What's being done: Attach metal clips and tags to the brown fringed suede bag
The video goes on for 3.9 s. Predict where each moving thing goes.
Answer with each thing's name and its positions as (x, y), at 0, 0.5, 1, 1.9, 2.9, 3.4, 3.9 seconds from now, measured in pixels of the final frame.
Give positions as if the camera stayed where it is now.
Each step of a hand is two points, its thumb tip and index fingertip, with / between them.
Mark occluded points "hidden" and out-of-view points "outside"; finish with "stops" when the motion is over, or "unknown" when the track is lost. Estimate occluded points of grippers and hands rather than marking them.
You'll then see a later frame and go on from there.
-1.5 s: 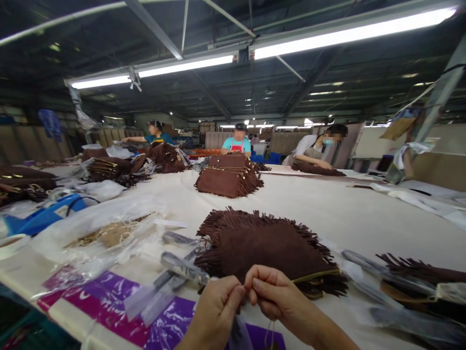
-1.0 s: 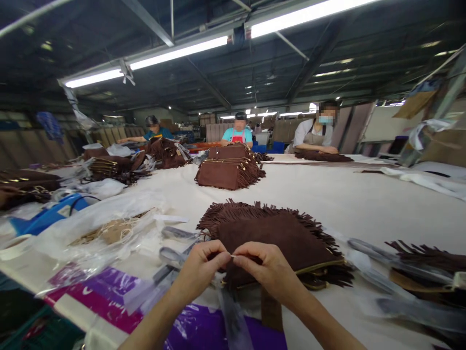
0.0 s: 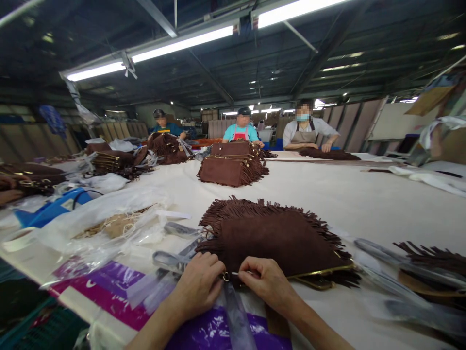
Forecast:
brown fringed suede bag: (277, 241) (275, 243) (274, 240) (274, 239) (241, 220) stops
brown paper tag with string: (277, 321) (278, 323) (271, 304) (268, 303) (255, 295) (252, 292) (251, 289)
left hand: (219, 278)/(222, 281) (215, 269)/(219, 274) (216, 261)/(219, 267) (216, 272)/(215, 271) (216, 255)/(212, 264) (223, 259)/(221, 260) (221, 258)/(217, 270)
right hand: (242, 273)/(242, 283) (238, 271)/(238, 280) (233, 262)/(236, 270) (225, 265)/(225, 266) (224, 259)/(220, 261) (225, 253)/(225, 259) (225, 249)/(228, 255)

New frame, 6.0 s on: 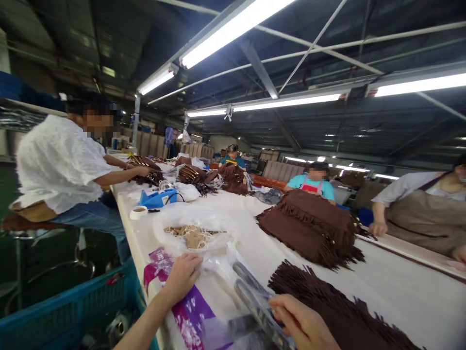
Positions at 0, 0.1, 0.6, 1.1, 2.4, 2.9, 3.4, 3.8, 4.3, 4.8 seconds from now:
brown fringed suede bag: (339, 316) (339, 316) (339, 316) (339, 316) (339, 316) (339, 316) (339, 316) (339, 316) outside outside
left hand: (197, 269)/(205, 261) (197, 268)/(205, 263) (195, 265)/(203, 264) (195, 265)/(202, 263) (194, 264)/(198, 265) (233, 294)/(236, 287) outside outside outside (349, 327)/(342, 341)

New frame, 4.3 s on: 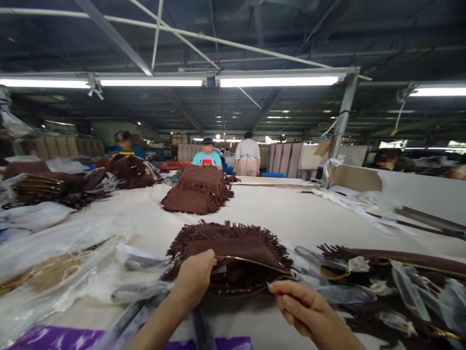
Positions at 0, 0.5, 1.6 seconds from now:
left hand: (212, 262)/(213, 269) (200, 251)/(198, 262) (193, 253)/(193, 262)
right hand: (279, 293)/(269, 292) (225, 287)/(222, 296) (211, 277)/(209, 286)

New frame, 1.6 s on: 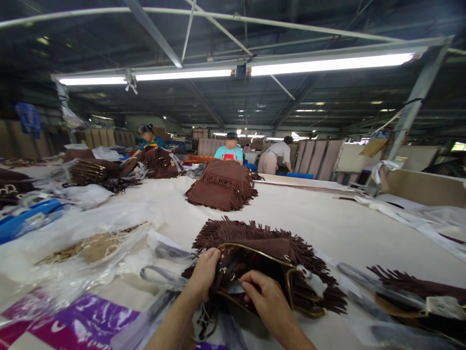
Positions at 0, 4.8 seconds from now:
left hand: (221, 251)/(221, 260) (206, 247)/(207, 257)
right hand: (242, 281)/(239, 290) (219, 281)/(228, 286)

